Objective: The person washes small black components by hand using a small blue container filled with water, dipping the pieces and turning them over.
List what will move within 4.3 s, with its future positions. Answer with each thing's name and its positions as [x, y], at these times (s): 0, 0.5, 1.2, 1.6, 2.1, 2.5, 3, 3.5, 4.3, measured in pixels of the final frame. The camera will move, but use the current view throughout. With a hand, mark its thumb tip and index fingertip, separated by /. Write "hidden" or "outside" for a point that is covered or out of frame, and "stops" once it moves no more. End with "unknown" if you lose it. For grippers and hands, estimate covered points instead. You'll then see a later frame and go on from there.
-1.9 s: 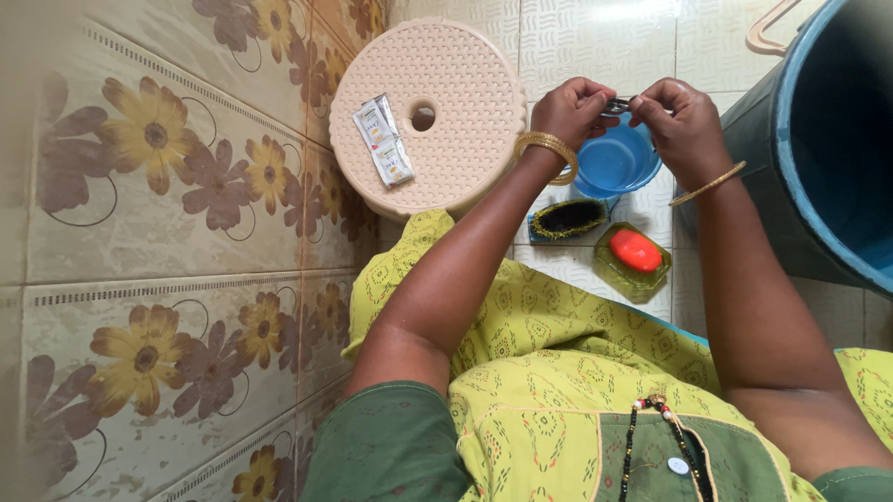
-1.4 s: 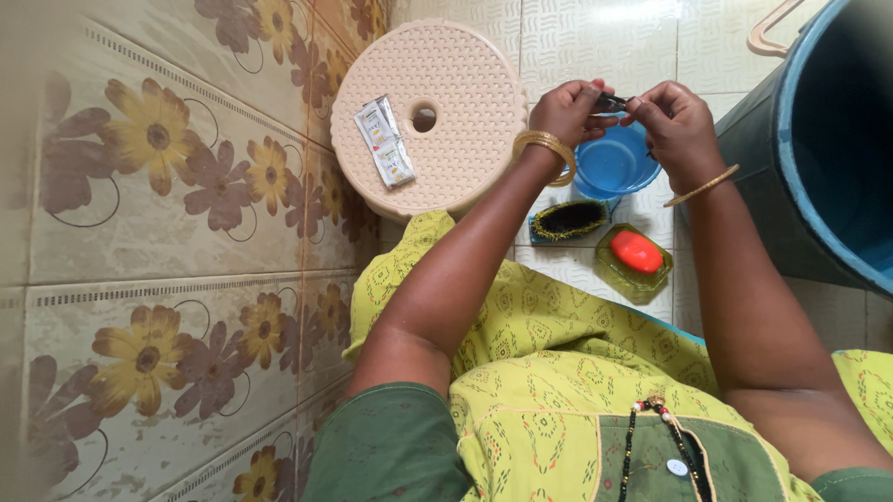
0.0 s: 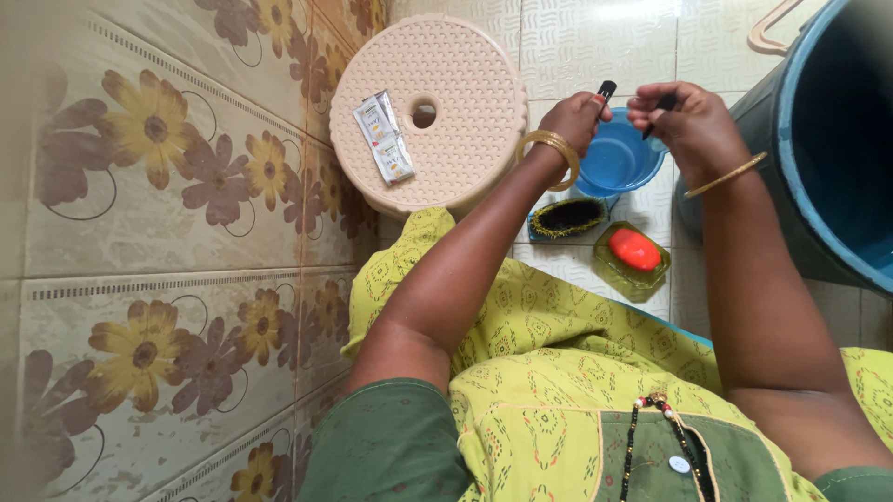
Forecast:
black snap hair clip: [604, 95] [606, 101] [617, 107] [619, 108] stops
black snap hair clip: [659, 113] [652, 94] [658, 86] [650, 92] [648, 93] [652, 90] [644, 96] [650, 94] [651, 92]
left hand: [598, 99]/[607, 118] [602, 103]/[602, 131] [606, 106]/[609, 133] stops
right hand: [650, 113]/[641, 93] [661, 83]/[647, 66] [667, 75]/[682, 79] [654, 83]/[673, 89] [649, 84]/[664, 90] [658, 82]/[671, 88] [645, 92]/[658, 97] [656, 85]/[669, 90] [655, 82]/[668, 90]

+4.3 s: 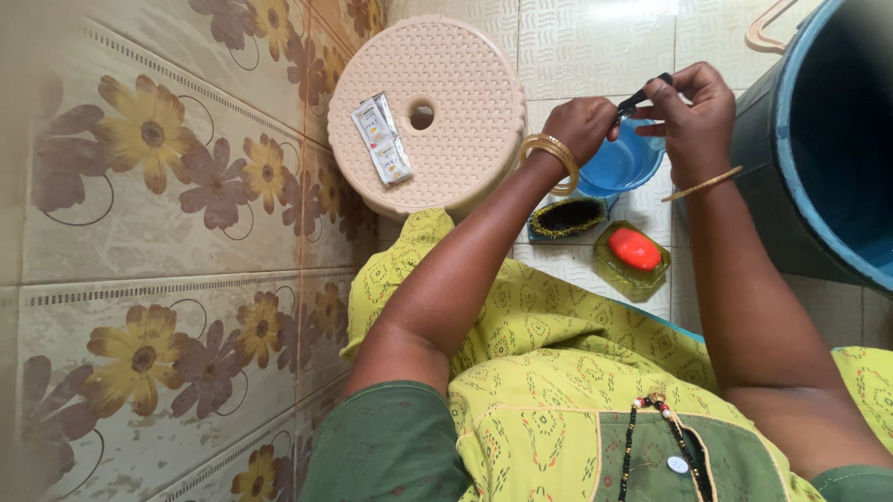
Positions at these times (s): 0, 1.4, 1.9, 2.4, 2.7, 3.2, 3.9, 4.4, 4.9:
black snap hair clip: [621, 112] [610, 90] [610, 90] [608, 92] [609, 92] [608, 91] [617, 90] stops
black snap hair clip: [649, 91] [639, 90] [634, 93] [631, 97] [637, 103] [638, 100] [647, 97] [640, 95] [646, 91]
left hand: [610, 104]/[609, 137] [603, 101]/[597, 107] [602, 101]/[597, 107] [601, 101]/[595, 107] [602, 100]/[596, 106] [601, 101]/[596, 107] [595, 97]/[619, 105] [614, 97]/[624, 98] [608, 96]/[625, 88]
right hand: [653, 80]/[666, 88] [643, 87]/[654, 75] [638, 95]/[632, 88] [633, 96]/[629, 90] [629, 103]/[625, 95] [635, 98]/[630, 93] [641, 95]/[635, 89] [640, 92]/[636, 86] [652, 89]/[647, 87]

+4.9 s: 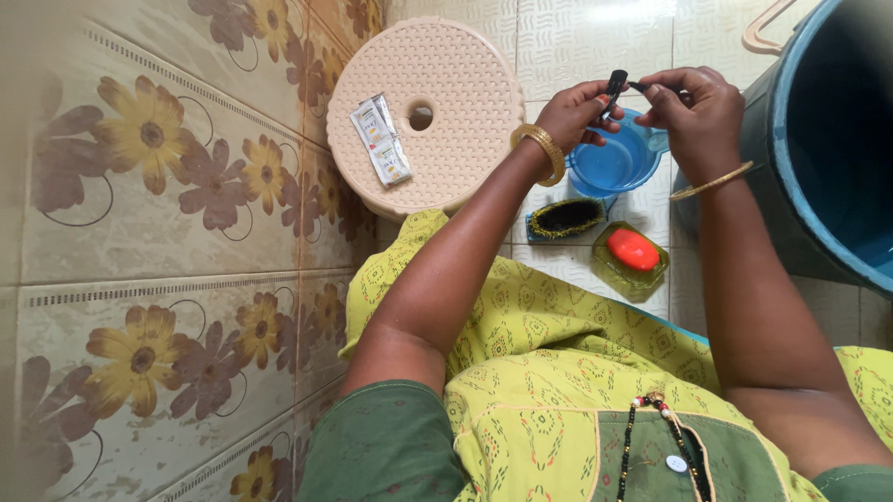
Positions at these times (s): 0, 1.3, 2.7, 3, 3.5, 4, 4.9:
black snap hair clip: [643, 89] [642, 94] [631, 116] stops
right hand: [650, 88]/[645, 85] [646, 95]/[641, 90] [626, 115]/[625, 110] stops

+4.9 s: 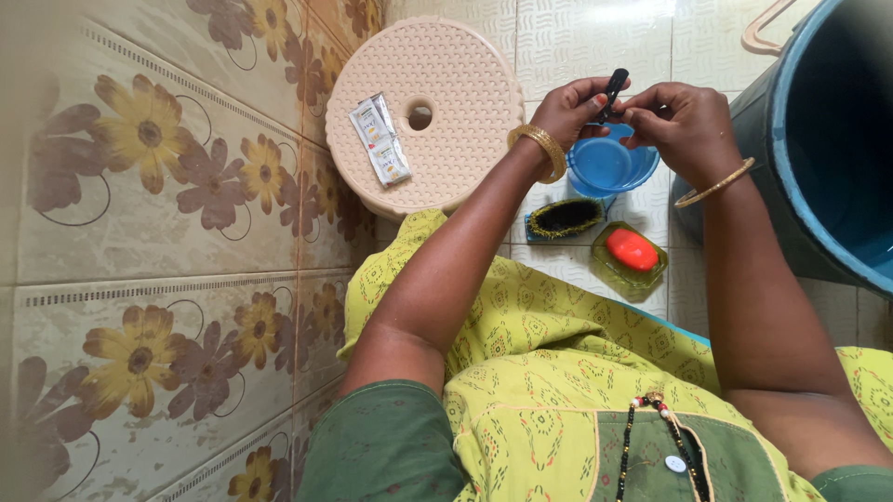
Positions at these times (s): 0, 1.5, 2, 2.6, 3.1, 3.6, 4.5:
black snap hair clip: [628, 114] [627, 115] [629, 110] [639, 97] [628, 104] [623, 108] [617, 116]
left hand: [605, 95]/[617, 86] [604, 95]/[616, 86] [603, 95]/[615, 85] [600, 102]/[612, 95] [614, 101]/[611, 114] [599, 104]/[602, 111] [599, 101]/[600, 101]
right hand: [627, 112]/[624, 112] [626, 113]/[623, 109] [638, 106]/[633, 103] [645, 90]/[641, 96] [625, 108]/[629, 108] [623, 109]/[626, 110] [613, 121]/[614, 125]

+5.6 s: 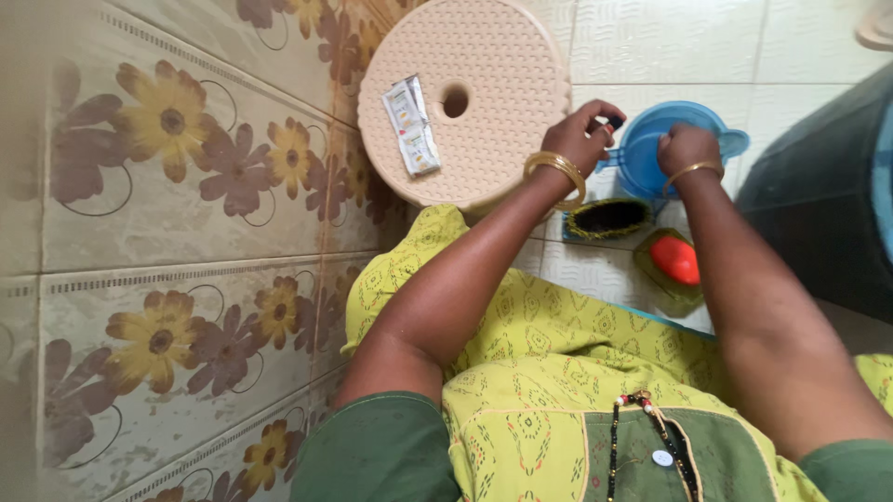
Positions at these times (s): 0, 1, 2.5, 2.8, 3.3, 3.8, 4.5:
black snap hair clip: [608, 123] [613, 126] [628, 108] [634, 110] [652, 105] stops
left hand: [609, 131]/[620, 119] [611, 132]/[622, 126] [615, 129]/[612, 81] [625, 129]/[625, 80] [622, 123]/[610, 81] [625, 132]/[619, 100] [629, 121]/[628, 93]
right hand: [662, 136]/[670, 138] [668, 125]/[668, 136] [626, 118]/[626, 109] [640, 95]/[635, 107] [637, 112]/[635, 117] [664, 176]/[667, 174] [655, 125]/[640, 125]

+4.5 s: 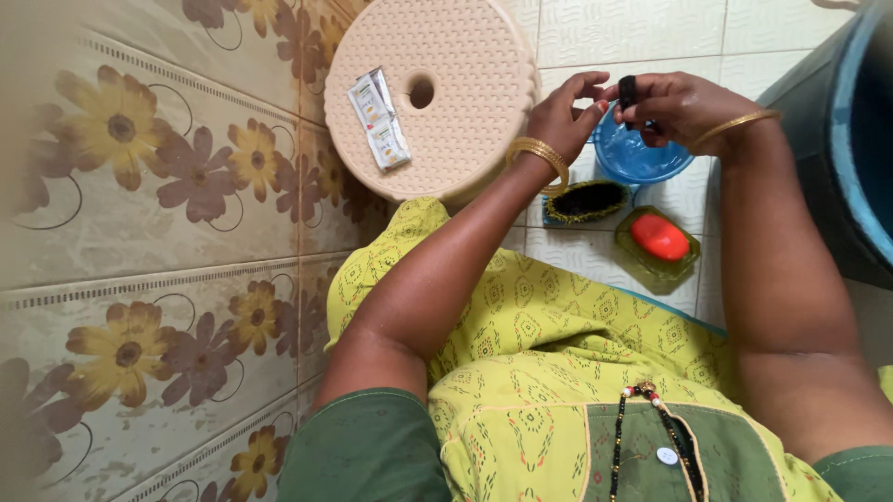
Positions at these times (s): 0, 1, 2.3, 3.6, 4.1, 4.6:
black snap hair clip: [627, 95] [608, 105] [609, 100] [608, 93] [610, 85] [608, 83]
left hand: [604, 106]/[601, 77] [597, 88]/[585, 100] [597, 84]/[586, 97] [591, 75]/[583, 102] stops
right hand: [628, 108]/[613, 109] [631, 113]/[613, 118] [636, 95]/[629, 72] [627, 98]/[624, 98] [625, 94]/[629, 94] [625, 94]/[630, 93]

